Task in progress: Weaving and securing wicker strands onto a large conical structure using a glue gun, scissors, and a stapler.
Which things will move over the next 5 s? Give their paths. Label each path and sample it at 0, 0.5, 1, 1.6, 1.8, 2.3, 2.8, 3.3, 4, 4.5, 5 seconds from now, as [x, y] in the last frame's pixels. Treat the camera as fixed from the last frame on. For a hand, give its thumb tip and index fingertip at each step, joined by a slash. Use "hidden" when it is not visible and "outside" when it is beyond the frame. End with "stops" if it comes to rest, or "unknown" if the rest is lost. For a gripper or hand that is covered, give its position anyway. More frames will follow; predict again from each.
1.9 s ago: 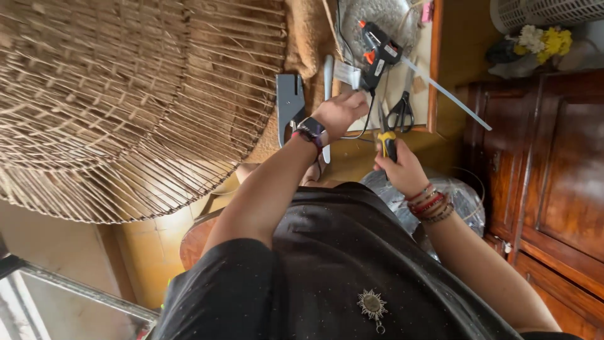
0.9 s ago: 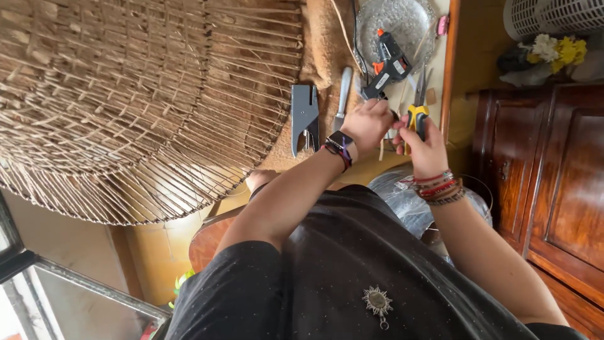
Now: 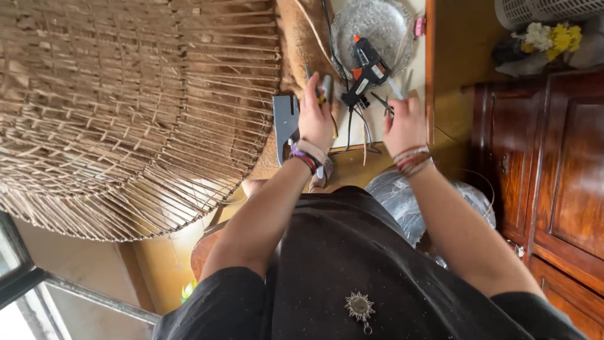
black tweezers: [382, 102] [332, 115] [188, 180] [140, 180] [116, 183] [111, 188] [112, 188] [115, 187] [116, 187] [98, 190] [100, 190]
left hand: [323, 104]/[315, 74] [321, 135]/[317, 118] [155, 209]/[137, 202] [135, 187]/[139, 181] [137, 190]/[141, 179] [134, 191]/[137, 179] [130, 192]/[133, 181] [128, 195]/[126, 184] [126, 195]/[127, 185] [130, 188]/[134, 182] [127, 190]/[132, 182]
right hand: [386, 119]/[390, 105] [321, 130]/[322, 119] [194, 182]/[192, 172] [144, 180]/[142, 173] [125, 186]/[109, 178] [122, 189]/[103, 183] [122, 190]/[106, 184] [128, 187]/[109, 184] [121, 188]/[111, 182] [101, 191]/[94, 185] [110, 184]/[97, 184]

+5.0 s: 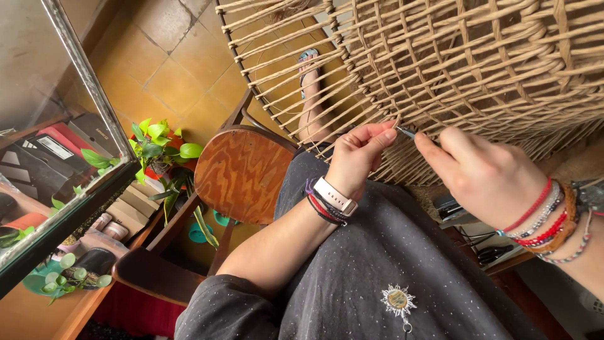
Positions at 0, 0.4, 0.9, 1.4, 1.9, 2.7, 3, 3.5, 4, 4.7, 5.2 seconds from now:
black tweezers: [409, 133] [406, 132] [403, 130] [402, 129] [399, 129] [408, 132] [400, 127] [408, 135] [411, 153] [408, 147] [404, 141]
left hand: [391, 134]/[396, 127] [388, 134]/[394, 126] [387, 133]/[391, 124] [388, 133]/[390, 123] [387, 134]/[389, 122] [387, 136]/[388, 122] [387, 136]/[388, 122] [389, 135]/[392, 132] [380, 142]/[386, 133] stops
right hand: [442, 158]/[424, 134] [437, 153]/[421, 132] [428, 149]/[419, 129] [425, 150]/[419, 128] [431, 148]/[416, 126] [422, 147]/[416, 131] [440, 144]/[418, 125] [426, 158]/[425, 135] [430, 175]/[426, 157] [426, 170]/[420, 153] [436, 159]/[424, 141]

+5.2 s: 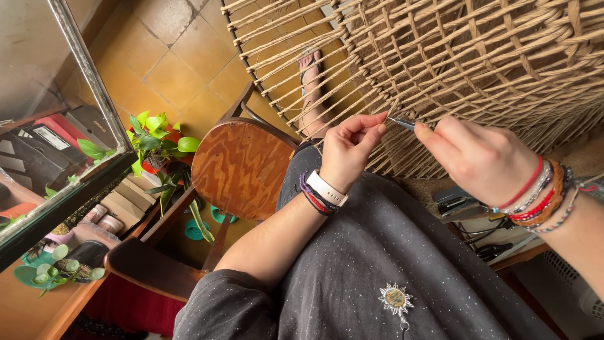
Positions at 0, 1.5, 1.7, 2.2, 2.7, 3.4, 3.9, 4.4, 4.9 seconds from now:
black tweezers: [404, 124] [399, 121] [405, 126] [417, 128] [402, 122] [400, 119] [400, 119] [459, 146] [512, 218]
left hand: [382, 129]/[385, 115] [382, 127]/[383, 113] [383, 127]/[383, 114] [384, 131]/[385, 117] [383, 122]/[379, 120] [386, 123]/[383, 124] [385, 123]/[382, 122] [378, 121]/[377, 117] [497, 234]/[522, 212]
right hand: [437, 142]/[424, 124] [426, 145]/[417, 123] [425, 142]/[417, 123] [424, 138]/[421, 121] [427, 138]/[419, 119] [426, 139]/[411, 119] [429, 134]/[415, 117] [470, 176]/[474, 159] [481, 236]/[506, 224]

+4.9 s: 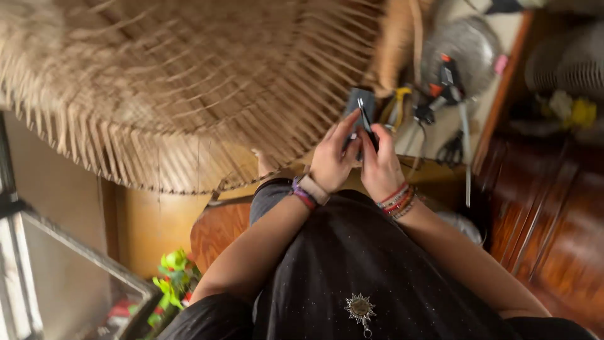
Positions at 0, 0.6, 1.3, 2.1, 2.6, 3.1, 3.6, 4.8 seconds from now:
dark gray stapler: [357, 108] [361, 106] [291, 136] [257, 134] [258, 133] [257, 132] [257, 135] [353, 117]
left hand: [357, 143]/[354, 112] [367, 125]/[349, 63] [197, 159]/[179, 153] [191, 150]/[199, 150] [183, 149]/[190, 149] [182, 149]/[188, 148] [184, 148]/[192, 149] [366, 124]/[337, 77]
right hand: [367, 152]/[362, 129] [373, 131]/[381, 101] [292, 152]/[283, 140] [250, 149]/[254, 137] [251, 150]/[254, 140] [250, 152]/[250, 140] [250, 152]/[253, 139] [363, 149]/[367, 125]

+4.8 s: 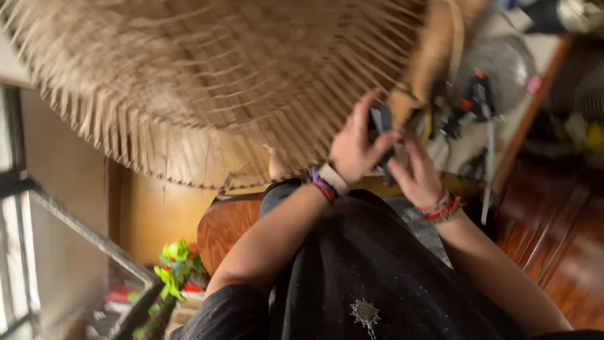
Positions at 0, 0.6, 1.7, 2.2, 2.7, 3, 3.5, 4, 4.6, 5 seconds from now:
yellow and black pliers: [430, 113] [430, 113] [339, 134] [279, 142] [266, 138] [264, 140] [325, 134] [428, 138] [448, 129] [464, 123]
dark gray stapler: [381, 127] hidden [404, 124] stops
small brown paper piece: hidden [508, 146] hidden hidden hidden hidden hidden hidden hidden [471, 118]
left hand: [400, 137]/[375, 87] [430, 125]/[432, 107] [274, 160]/[259, 148] [232, 146]/[236, 141] [231, 147]/[234, 141] [233, 146]/[236, 143] [267, 134]/[248, 115] [431, 127]/[428, 101] [482, 140]/[503, 108] [480, 114]/[475, 116]
right hand: [389, 160]/[395, 137] [449, 121]/[459, 113] [343, 156]/[333, 154] [294, 157]/[288, 150] [283, 146]/[281, 144] [279, 146]/[278, 136] [338, 149]/[336, 131] [479, 169]/[485, 161] [509, 147]/[510, 149] [475, 124]/[477, 133]

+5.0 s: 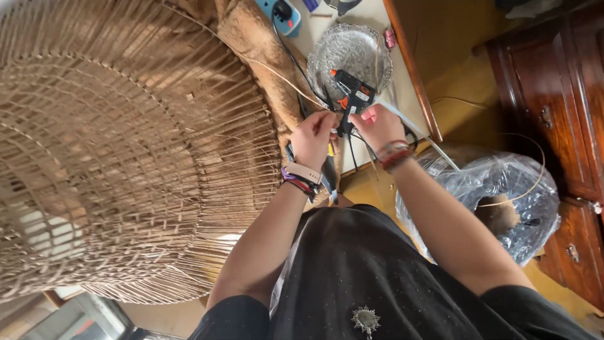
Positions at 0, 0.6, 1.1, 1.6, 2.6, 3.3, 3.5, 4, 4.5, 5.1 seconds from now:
black hot glue gun: [355, 92] [366, 88] [366, 105] [413, 134] [410, 165] [424, 129] [430, 141] [438, 139] [437, 140] [434, 144]
small brown paper piece: [338, 118] [317, 118] [333, 146] hidden hidden [333, 217] [353, 226] [370, 236] stops
left hand: [333, 118]/[337, 117] [311, 115]/[322, 115] [322, 144]/[336, 149] [357, 214]/[375, 213] [448, 177]/[440, 167] [321, 224]/[322, 219] [336, 231]/[345, 229] [353, 240]/[367, 241] [355, 237]/[367, 240] [359, 237]/[369, 237]
right hand: [350, 116]/[364, 116] [355, 103]/[373, 96] [366, 127]/[375, 118] [435, 165]/[429, 169] [417, 181]/[424, 168] [445, 174]/[426, 165] [453, 188]/[435, 176] [462, 184]/[449, 173] [458, 183]/[450, 175] [454, 188]/[448, 178]

